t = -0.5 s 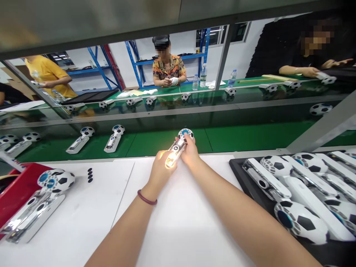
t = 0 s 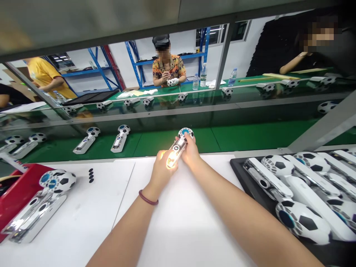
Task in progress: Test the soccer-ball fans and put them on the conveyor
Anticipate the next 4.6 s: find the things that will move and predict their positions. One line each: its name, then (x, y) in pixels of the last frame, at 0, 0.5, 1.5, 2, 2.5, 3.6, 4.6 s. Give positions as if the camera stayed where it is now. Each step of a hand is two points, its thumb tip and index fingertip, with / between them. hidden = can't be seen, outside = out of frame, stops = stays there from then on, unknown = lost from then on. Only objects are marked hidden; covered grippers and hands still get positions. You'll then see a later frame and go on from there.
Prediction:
soccer-ball handheld fan: (180, 148) (180, 146) (176, 142) (200, 124) (240, 94) (230, 119) (230, 119)
soccer-ball handheld fan: (121, 139) (121, 139) (121, 139) (121, 139) (145, 133) (184, 144) (186, 145)
left hand: (173, 163)/(174, 152) (173, 162)/(172, 155) (170, 162)/(168, 154) (149, 151)/(146, 142) (148, 142)/(145, 138) (191, 157)/(189, 150) (190, 157)/(190, 151)
right hand: (185, 133)/(189, 133) (185, 132)/(188, 132) (172, 135)/(171, 136) unknown

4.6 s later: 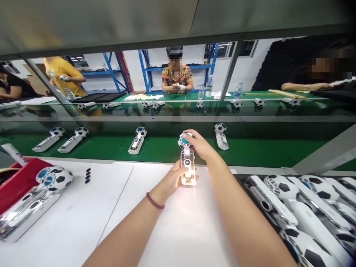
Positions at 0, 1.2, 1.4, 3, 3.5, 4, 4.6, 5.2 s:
soccer-ball handheld fan: (187, 157) (185, 156) (181, 155) hidden (203, 133) stops
soccer-ball handheld fan: (138, 140) (138, 140) (138, 140) (169, 140) (165, 147) (181, 152) (177, 157) (179, 158)
left hand: (190, 168)/(191, 162) (189, 169)/(188, 159) (187, 167)/(185, 157) (177, 152)/(169, 139) (173, 161)/(162, 147) (183, 163)/(178, 151) (183, 164)/(181, 158) (184, 164)/(181, 157)
right hand: (183, 135)/(182, 133) (184, 137)/(184, 131) (180, 145)/(175, 147) unknown

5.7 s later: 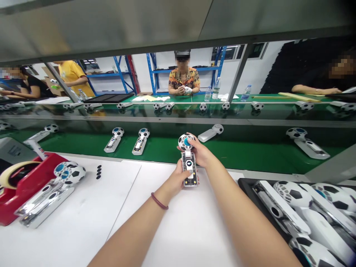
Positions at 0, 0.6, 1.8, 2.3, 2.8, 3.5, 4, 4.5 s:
soccer-ball handheld fan: (189, 159) (190, 160) hidden (207, 137) (200, 128) hidden hidden (243, 139)
soccer-ball handheld fan: (141, 141) (141, 141) (153, 143) (160, 141) (151, 139) (195, 131) (194, 140) (178, 150)
soccer-ball handheld fan: (114, 139) (114, 139) (114, 139) (114, 139) (134, 136) hidden hidden (134, 149)
left hand: (194, 170)/(189, 159) (194, 172)/(188, 156) (163, 149)/(163, 146) (167, 152)/(160, 147) (157, 144)/(147, 144) (191, 148)/(177, 122) (178, 142)/(165, 120) (175, 158)/(162, 141)
right hand: (186, 140)/(185, 137) (184, 154)/(181, 154) unknown

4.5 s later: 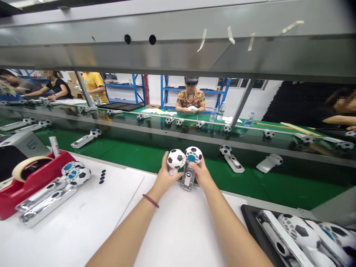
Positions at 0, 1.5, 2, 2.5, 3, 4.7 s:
soccer-ball handheld fan: (190, 166) (195, 166) (195, 167) (195, 166) (194, 167) (247, 151)
soccer-ball handheld fan: (175, 163) (175, 174) (173, 172) (174, 172) (175, 173) (120, 139)
left hand: (181, 173)/(169, 154) (180, 180)/(178, 171) (178, 176)/(175, 169) (178, 178)/(175, 168) (179, 180)/(176, 168) (143, 140)/(133, 131)
right hand: (188, 164)/(192, 154) (189, 171)/(193, 167) (191, 171)/(194, 165) (190, 173)/(193, 166) (189, 174)/(193, 166) (218, 156)/(221, 145)

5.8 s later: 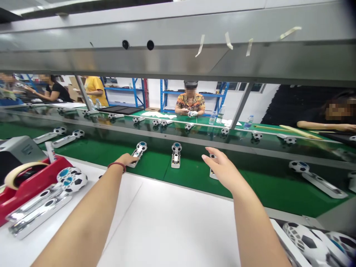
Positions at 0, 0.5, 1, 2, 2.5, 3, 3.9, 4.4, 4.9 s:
soccer-ball handheld fan: (137, 154) (197, 155) (223, 173) (223, 175) (220, 174) (220, 176) hidden hidden (223, 155)
left hand: (141, 159)/(137, 159) (200, 163)/(195, 157) (225, 194)/(216, 177) (225, 195)/(217, 179) (220, 198)/(213, 171) (218, 203)/(212, 166) (164, 148)/(173, 144) (161, 148)/(167, 148) (159, 147)/(166, 148)
right hand: (205, 154)/(205, 149) (219, 142)/(224, 133) (233, 143)/(227, 135) (234, 143)/(228, 135) (221, 148)/(212, 139) (217, 161)/(206, 164) unknown

